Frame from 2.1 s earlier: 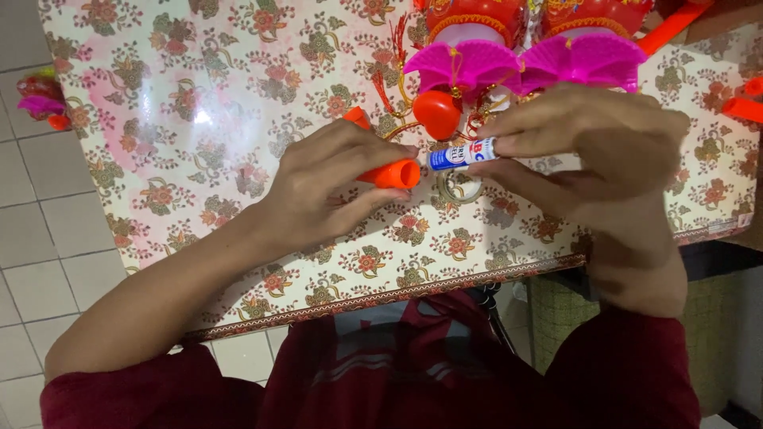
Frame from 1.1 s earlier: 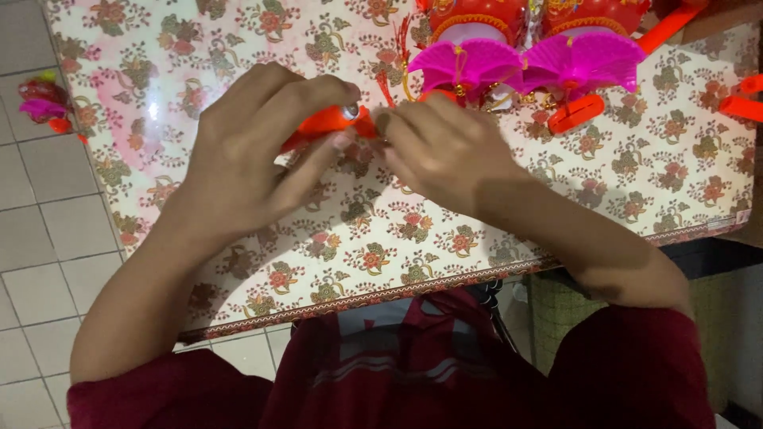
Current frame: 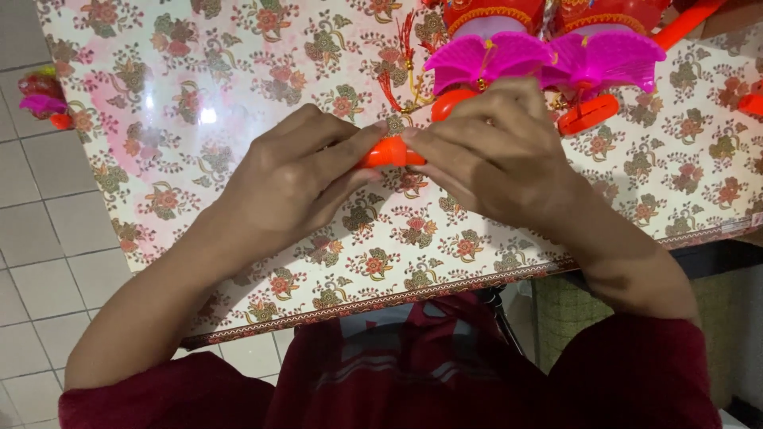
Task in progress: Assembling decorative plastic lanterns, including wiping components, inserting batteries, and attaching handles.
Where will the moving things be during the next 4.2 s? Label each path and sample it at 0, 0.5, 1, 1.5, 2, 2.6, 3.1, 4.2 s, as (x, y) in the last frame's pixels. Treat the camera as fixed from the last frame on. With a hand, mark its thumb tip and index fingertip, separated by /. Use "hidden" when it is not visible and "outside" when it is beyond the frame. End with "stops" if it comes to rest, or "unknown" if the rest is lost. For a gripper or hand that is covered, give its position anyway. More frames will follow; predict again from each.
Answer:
orange handle cap: (407, 151) (410, 152) (407, 157) (413, 155) (424, 152) (430, 155) (438, 155) (438, 159)
left hand: (379, 178)/(385, 128) (380, 182)/(386, 131) (387, 185)/(390, 141) (383, 170)/(390, 132) (371, 152)/(383, 124) (370, 171)/(379, 128) (395, 214)/(378, 138) (384, 158)/(378, 131)
right hand: (416, 163)/(414, 132) (415, 154)/(413, 129) (416, 169)/(409, 137) (414, 165)/(411, 131) (424, 163)/(426, 129) (435, 165)/(432, 141) (442, 169)/(437, 140) (437, 175)/(437, 140)

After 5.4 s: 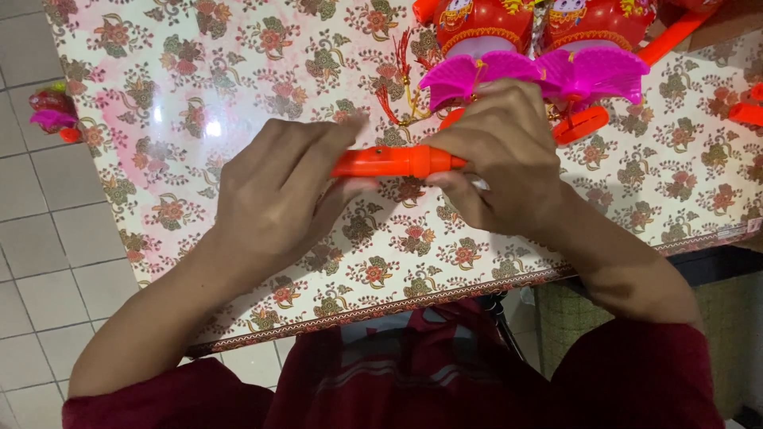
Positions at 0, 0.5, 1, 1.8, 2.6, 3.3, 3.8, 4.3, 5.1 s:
orange tube handle: (362, 162) (367, 171) (364, 169) (363, 166) (320, 126) (242, 56) (243, 65) (271, 74) (299, 78)
orange handle cap: (432, 161) (426, 163) (422, 165) (423, 159) (379, 117) outside (228, 3) (271, 20) (313, 38)
red lantern with pink fan top: (483, 42) (483, 42) (483, 42) (483, 42) (472, 48) (455, 48) (424, 87) (445, 59) (437, 70)
left hand: (380, 182)/(359, 124) (382, 180)/(357, 154) (384, 185)/(352, 161) (380, 191)/(357, 152) (312, 134)/(316, 101) (259, 88)/(284, 63) (255, 93)/(276, 106) (268, 81)/(299, 123) (290, 98)/(316, 126)
right hand: (440, 175)/(433, 145) (425, 173)/(430, 140) (424, 180)/(424, 145) (418, 172)/(425, 138) (538, 82)/(502, 62) (415, 124)/(481, 10) (476, 116)/(463, 98) (485, 81)/(474, 46) (460, 94)/(495, 5)

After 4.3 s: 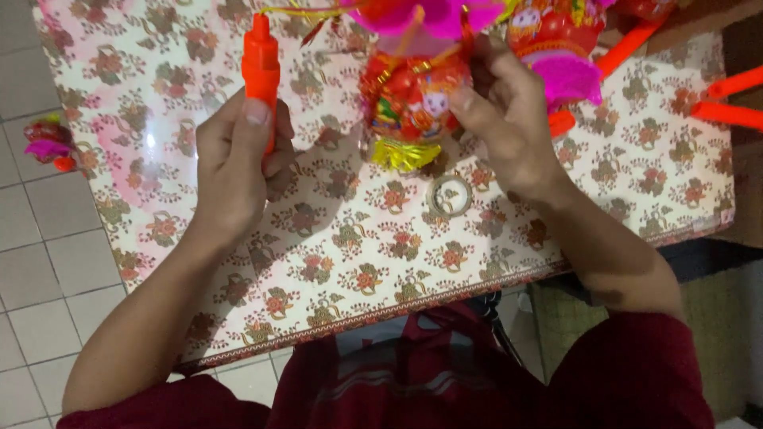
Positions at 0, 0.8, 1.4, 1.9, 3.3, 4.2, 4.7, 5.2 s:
orange tube handle: (261, 93) (287, 96) (286, 130) (358, 185) (357, 191) (367, 199) (367, 189) (365, 186)
orange handle cap: (260, 45) (298, 61) (323, 116) (389, 177) (387, 185) (397, 192) (393, 184) (396, 180)
red lantern with pink fan top: (417, 74) (409, 84) (441, 58) (431, 87) stops
left hand: (258, 99)/(288, 137) (278, 113)/(304, 140) (306, 127)/(278, 130) (361, 172)/(358, 165) (362, 188)/(365, 161) (366, 191)/(359, 185) (363, 189)/(362, 173) (371, 190)/(360, 171)
right hand: (456, 92)/(445, 62) (434, 104)/(461, 25) (412, 90)/(446, 35) (377, 199)/(383, 149) (372, 167)/(403, 171) (374, 234)/(390, 175) (377, 181)/(379, 164) (382, 197)/(385, 162)

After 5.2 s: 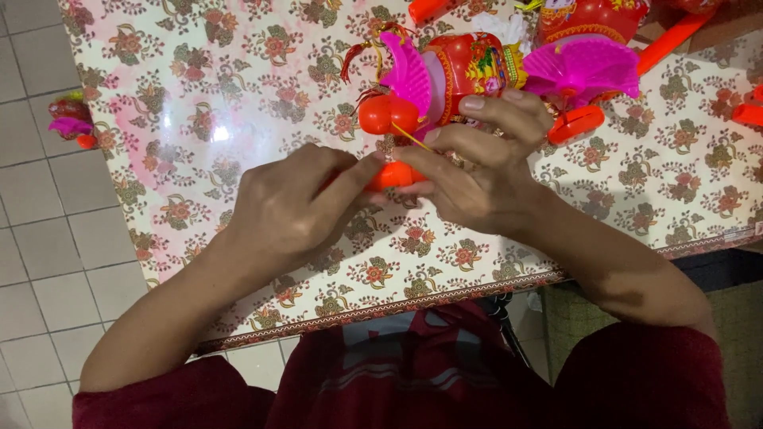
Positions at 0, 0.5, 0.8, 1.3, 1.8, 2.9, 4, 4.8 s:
orange tube handle: (374, 179) (351, 165) (362, 180) (365, 165) (332, 132) (320, 175) (313, 120) (319, 161)
orange handle cap: (407, 174) (415, 140) (409, 178) (365, 158) stops
blue and white battery: hidden (369, 161) (390, 179) (402, 170) (464, 180) hidden hidden (484, 176)
blue and white battery: hidden hidden hidden hidden hidden hidden (461, 179) (487, 188)
left hand: (381, 182)/(370, 162) (359, 182)/(366, 147) (385, 197)/(374, 164) (380, 173)/(376, 150) (355, 137)/(349, 112) (416, 217)/(382, 188) (327, 125)/(314, 124) (347, 153)/(343, 140)
right hand: (392, 191)/(397, 154) (386, 149)/(386, 133) (394, 209)/(395, 156) (423, 179)/(428, 152) (474, 181)/(472, 167) (414, 206)/(397, 175) (460, 182)/(450, 163) (501, 120)/(482, 124)

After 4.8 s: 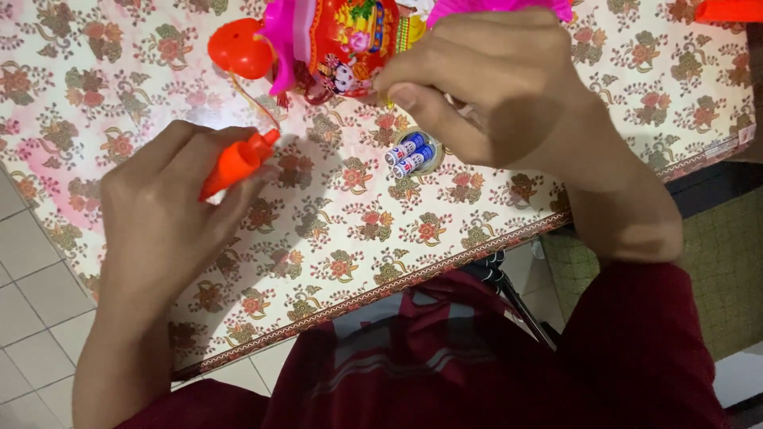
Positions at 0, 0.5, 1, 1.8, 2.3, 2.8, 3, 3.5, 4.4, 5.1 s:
orange tube handle: (229, 169) (242, 177) (256, 178) (287, 184) (289, 185) (285, 202) (288, 200) (304, 196) (281, 193) (280, 192)
orange handle cap: (262, 143) (262, 143) (262, 143) (262, 143) (262, 143) (317, 194) (318, 201) (308, 192) (305, 188) (321, 184)
small gold bead: hidden hidden (444, 103) (382, 142) hidden hidden hidden hidden hidden hidden
left hand: (260, 153)/(250, 140) (264, 161)/(269, 135) (268, 170)/(275, 139) (303, 188)/(294, 152) (296, 186)/(287, 158) (327, 223)/(312, 182) (333, 234)/(320, 181) (303, 208)/(301, 156) (271, 180)/(279, 163) (325, 209)/(278, 152)
right hand: (394, 84)/(384, 92) (470, 102)/(470, 113) (451, 101)/(480, 75) (380, 124)/(393, 149) (366, 117)/(373, 121) (326, 191)/(304, 168) (327, 212)/(310, 173) (316, 173)/(322, 170) (319, 206)/(326, 162) (333, 195)/(337, 154)

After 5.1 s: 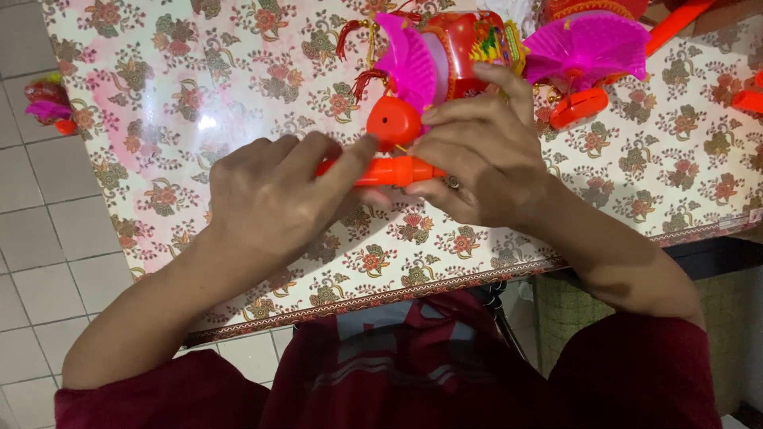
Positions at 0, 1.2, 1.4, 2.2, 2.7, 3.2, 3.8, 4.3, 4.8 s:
orange tube handle: (362, 172) (365, 165) (363, 166) (290, 79) (290, 103) (249, 79) (234, 61) (252, 69) (321, 119)
orange handle cap: (414, 170) (414, 163) (411, 165) (318, 57) (260, 54) (213, 27) (205, 34) (219, 33) (274, 64)
red lantern with pink fan top: (448, 56) (448, 56) (448, 56) (442, 70) (447, 68) (354, 111) (319, 74) (342, 82) (371, 102)
crumpled white cloth: (513, 12) (513, 12) (513, 12) (513, 12) (513, 12) (513, 12) (463, 102) (432, 158) (415, 120)
left hand: (398, 197)/(372, 134) (379, 162)/(372, 145) (379, 163)/(378, 128) (288, 102)/(299, 43) (354, 129)/(304, 62) (329, 131)/(283, 48) (273, 63)/(263, 37) (289, 74)/(284, 38) (385, 160)/(330, 66)
right hand: (408, 185)/(416, 149) (413, 181)/(419, 146) (411, 176)/(414, 147) (465, 99)/(462, 24) (454, 121)/(495, 15) (477, 162)/(437, 85) (484, 135)/(457, 68) (440, 125)/(427, 105) (418, 125)/(427, 95)

